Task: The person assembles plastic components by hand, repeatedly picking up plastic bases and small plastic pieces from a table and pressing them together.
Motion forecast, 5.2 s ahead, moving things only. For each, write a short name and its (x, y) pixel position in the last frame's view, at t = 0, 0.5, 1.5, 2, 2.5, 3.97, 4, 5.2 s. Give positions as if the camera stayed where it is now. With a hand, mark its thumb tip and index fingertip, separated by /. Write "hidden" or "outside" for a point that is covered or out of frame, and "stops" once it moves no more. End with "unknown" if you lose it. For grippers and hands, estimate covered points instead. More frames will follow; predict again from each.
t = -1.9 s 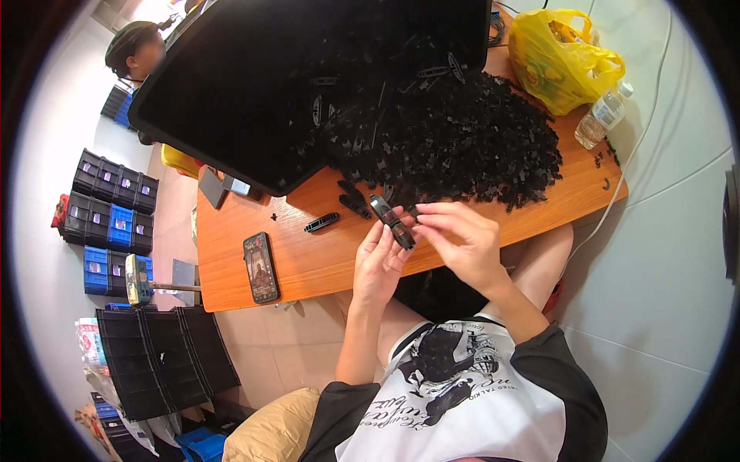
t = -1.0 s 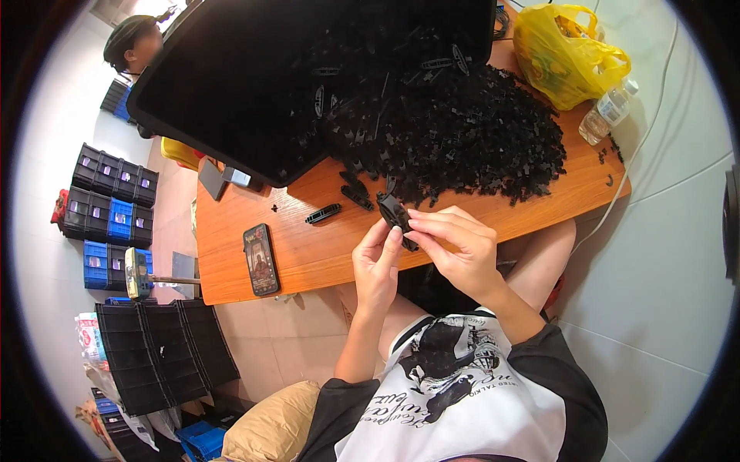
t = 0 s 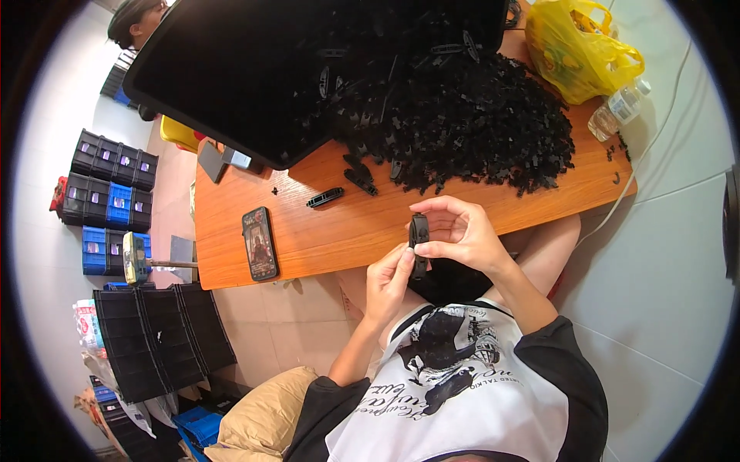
black oval plastic base: (419, 244) (426, 260) hidden hidden hidden hidden hidden hidden
black oval plastic base: (326, 198) (326, 198) (377, 227) (410, 224) (406, 239) (424, 261) (427, 266) hidden
black oval plastic base: (361, 182) (361, 182) (361, 182) (361, 182) (361, 182) (361, 182) (361, 182) (385, 214)
small black plastic piece: hidden hidden (450, 201) (450, 197) (419, 214) hidden hidden hidden
left hand: (410, 253)/(425, 247) (418, 270)/(433, 266) (371, 228)/(374, 217) (402, 223)/(409, 209) (393, 224)/(414, 224) (409, 254)/(422, 257) (415, 259)/(424, 263) (383, 228)/(384, 205)
right hand: (422, 251)/(413, 211) (426, 262)/(419, 228) (453, 222)/(454, 214) (460, 204)/(457, 193) (436, 229)/(429, 218) (431, 261)/(420, 236) (435, 264)/(425, 240) (457, 252)/(455, 240)

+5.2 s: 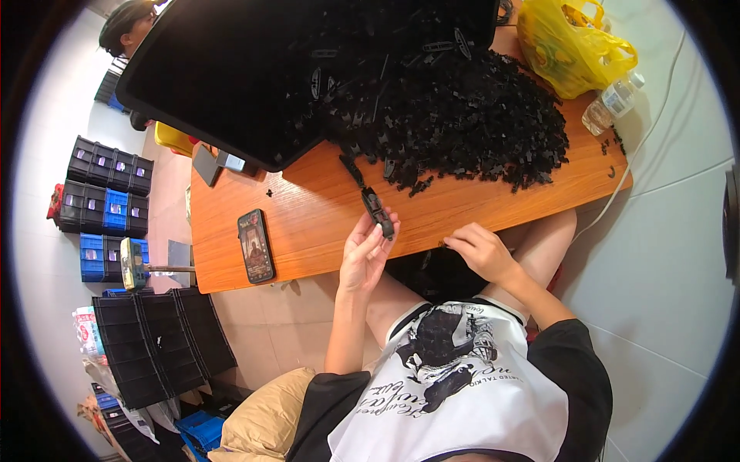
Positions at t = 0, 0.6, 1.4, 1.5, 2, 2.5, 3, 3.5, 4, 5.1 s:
black oval plastic base: (378, 214) (404, 228) (403, 246) (413, 235) (419, 245) hidden hidden hidden hidden hidden
black oval plastic base: (351, 170) (351, 170) (351, 170) (351, 170) (351, 170) (351, 170) (360, 202) (398, 224) (404, 228) (405, 235)
small black plastic piece: (443, 244) (416, 229) hidden hidden hidden hidden hidden hidden hidden hidden
small black plastic piece: hidden hidden hidden hidden hidden hidden (434, 226) (439, 227) (416, 232) hidden
left hand: (377, 228)/(378, 205) (399, 240)/(400, 218) (393, 230)/(419, 241) (396, 230)/(421, 234) (402, 248)/(422, 242) (360, 178)/(351, 176) (356, 207)/(359, 200) (392, 233)/(398, 211) (403, 243)/(401, 215) (393, 245)/(411, 233)
right hand: (452, 250)/(450, 238) (428, 239)/(427, 223) (429, 247)/(416, 237) (421, 248)/(414, 232) (425, 249)/(415, 211) (448, 260)/(438, 250) (447, 237)/(445, 223) (443, 241)/(443, 221) (424, 244)/(419, 220) (411, 254)/(408, 199)

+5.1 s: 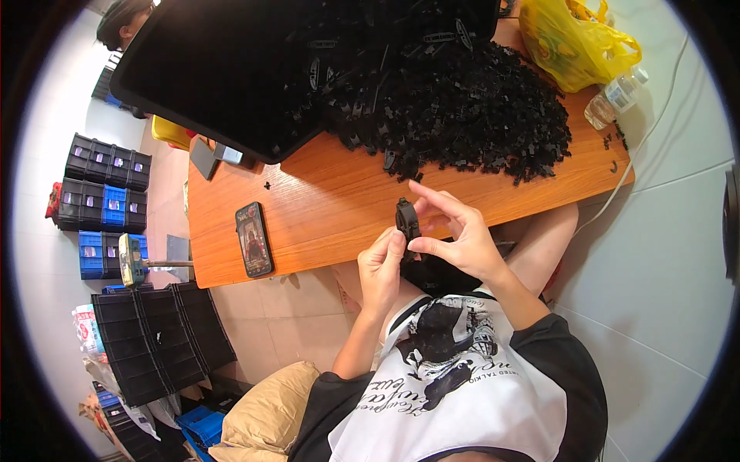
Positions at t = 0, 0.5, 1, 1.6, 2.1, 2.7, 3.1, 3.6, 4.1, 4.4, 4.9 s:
black oval plastic base: (407, 228) (417, 236) (429, 252) hidden hidden hidden hidden hidden hidden hidden hidden
black oval plastic base: hidden hidden hidden hidden (329, 152) (386, 206) (397, 210) (397, 212) (404, 208) (406, 224) (406, 231)
small black plastic piece: hidden hidden hidden hidden hidden (469, 186) (469, 186) (443, 192) (424, 196) (424, 202) hidden
left hand: (393, 237)/(412, 226) (401, 241)/(422, 245) (422, 260)/(431, 257) (355, 133)/(343, 118) (332, 170)/(325, 158) (370, 213)/(381, 202) (386, 218)/(400, 201) (393, 219)/(400, 203) (399, 219)/(405, 199) (388, 218)/(411, 208) (391, 218)/(414, 226)
right hand: (412, 246)/(409, 190) (417, 247)/(407, 200) (432, 258)/(422, 229) (479, 245)/(475, 210) (528, 172)/(549, 157) (481, 188)/(487, 174) (462, 198)/(471, 185) (451, 199)/(450, 195) (433, 210)/(432, 199) (433, 213)/(426, 205) (438, 222)/(425, 217)

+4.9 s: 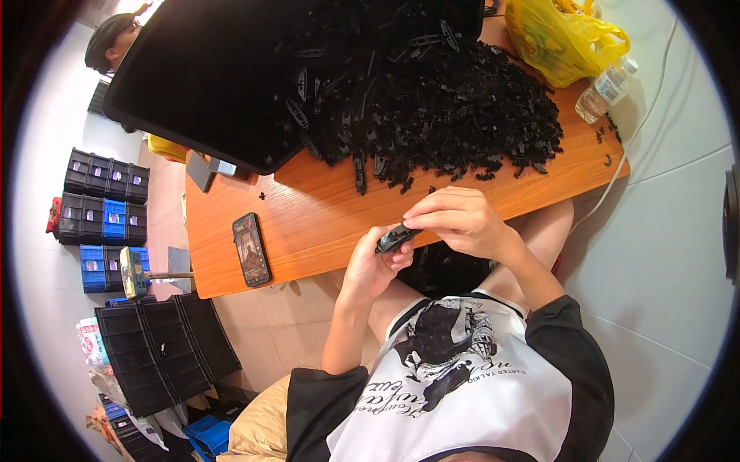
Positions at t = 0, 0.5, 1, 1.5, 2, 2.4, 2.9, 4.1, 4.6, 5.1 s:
black oval plastic base: (361, 174) (361, 174) (361, 174) (361, 174) (363, 197) (389, 216) (392, 231) (406, 240) (397, 255) hidden
small black plastic piece: (432, 189) (432, 189) (432, 189) (432, 189) (436, 196) (424, 209) (404, 231) hidden hidden hidden
left hand: (382, 224)/(405, 231) (388, 224)/(410, 208) (389, 240)/(408, 226) (368, 205)/(359, 196) (363, 207)/(355, 197) (384, 228)/(376, 208) (389, 236)/(383, 214) (413, 248)/(397, 229) (394, 256)/(385, 236) (337, 179)/(330, 171)
right hand: (427, 226)/(413, 222) (412, 233)/(409, 215) (411, 240)/(404, 210) (444, 265)/(437, 245) (434, 203)/(439, 186) (432, 217)/(434, 202) (420, 231)/(411, 224) (413, 245)/(407, 218) (415, 259)/(407, 232) (451, 265)/(446, 257)

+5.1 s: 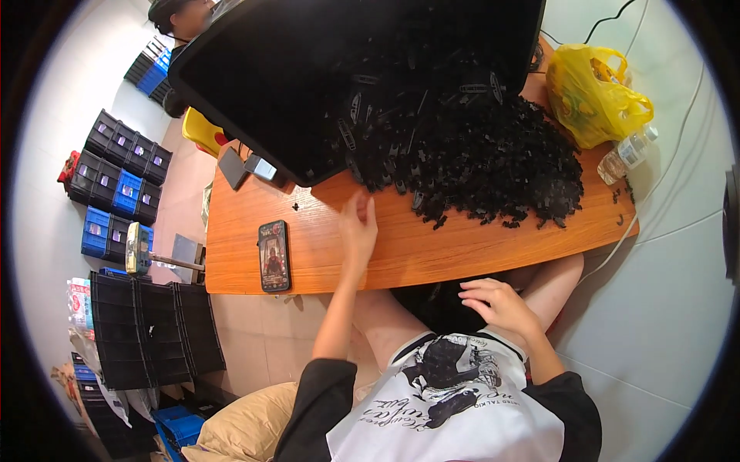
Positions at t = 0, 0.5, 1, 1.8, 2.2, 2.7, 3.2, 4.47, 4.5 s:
black oval plastic base: hidden (371, 215) (392, 234) (413, 244) (412, 245) (411, 246) (429, 271) hidden hidden
small black plastic piece: hidden hidden (442, 225) (437, 237) (424, 241) hidden hidden hidden hidden
left hand: (374, 204)/(368, 196) (378, 211)/(371, 201) (394, 246)/(392, 228) (410, 259)/(406, 229) (421, 263)/(404, 231) (416, 266)/(400, 238) (416, 279)/(427, 264) (393, 169)/(383, 148) (391, 173)/(382, 152)
right hand: (468, 301)/(464, 293) (445, 235)/(452, 219) (441, 234)/(447, 216) (447, 242)/(445, 230) (431, 250)/(435, 243) (428, 263)/(431, 256) (429, 285)/(423, 238) (491, 282)/(491, 255) (491, 281)/(491, 255)

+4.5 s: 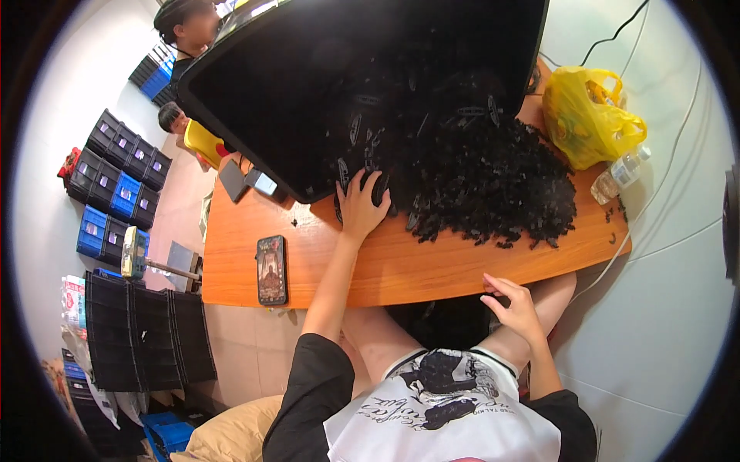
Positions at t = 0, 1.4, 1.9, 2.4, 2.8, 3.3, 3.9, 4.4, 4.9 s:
black oval plastic base: hidden (434, 252) (430, 224) (410, 223) (416, 230) (425, 254) (441, 304) (454, 318) hidden
bunch of black plastic bases: (363, 187) (365, 216) stops
small black plastic piece: hidden (497, 252) (443, 230) (425, 231) hidden hidden hidden hidden hidden
left hand: (387, 193)/(378, 172) (416, 258)/(428, 241) (419, 252)/(414, 222) (407, 254)/(396, 223) (406, 262)/(397, 228) (405, 274)/(410, 244) (425, 318)/(431, 296) (406, 299)/(407, 289) (352, 236)/(344, 228)
right hand: (484, 299)/(483, 274) (507, 262)/(505, 250) (449, 242)/(449, 224) (430, 242)/(431, 226) (421, 252)/(429, 230) (425, 266)/(428, 216) (446, 305)/(446, 279) (453, 324)/(450, 303) (485, 247)/(487, 235)

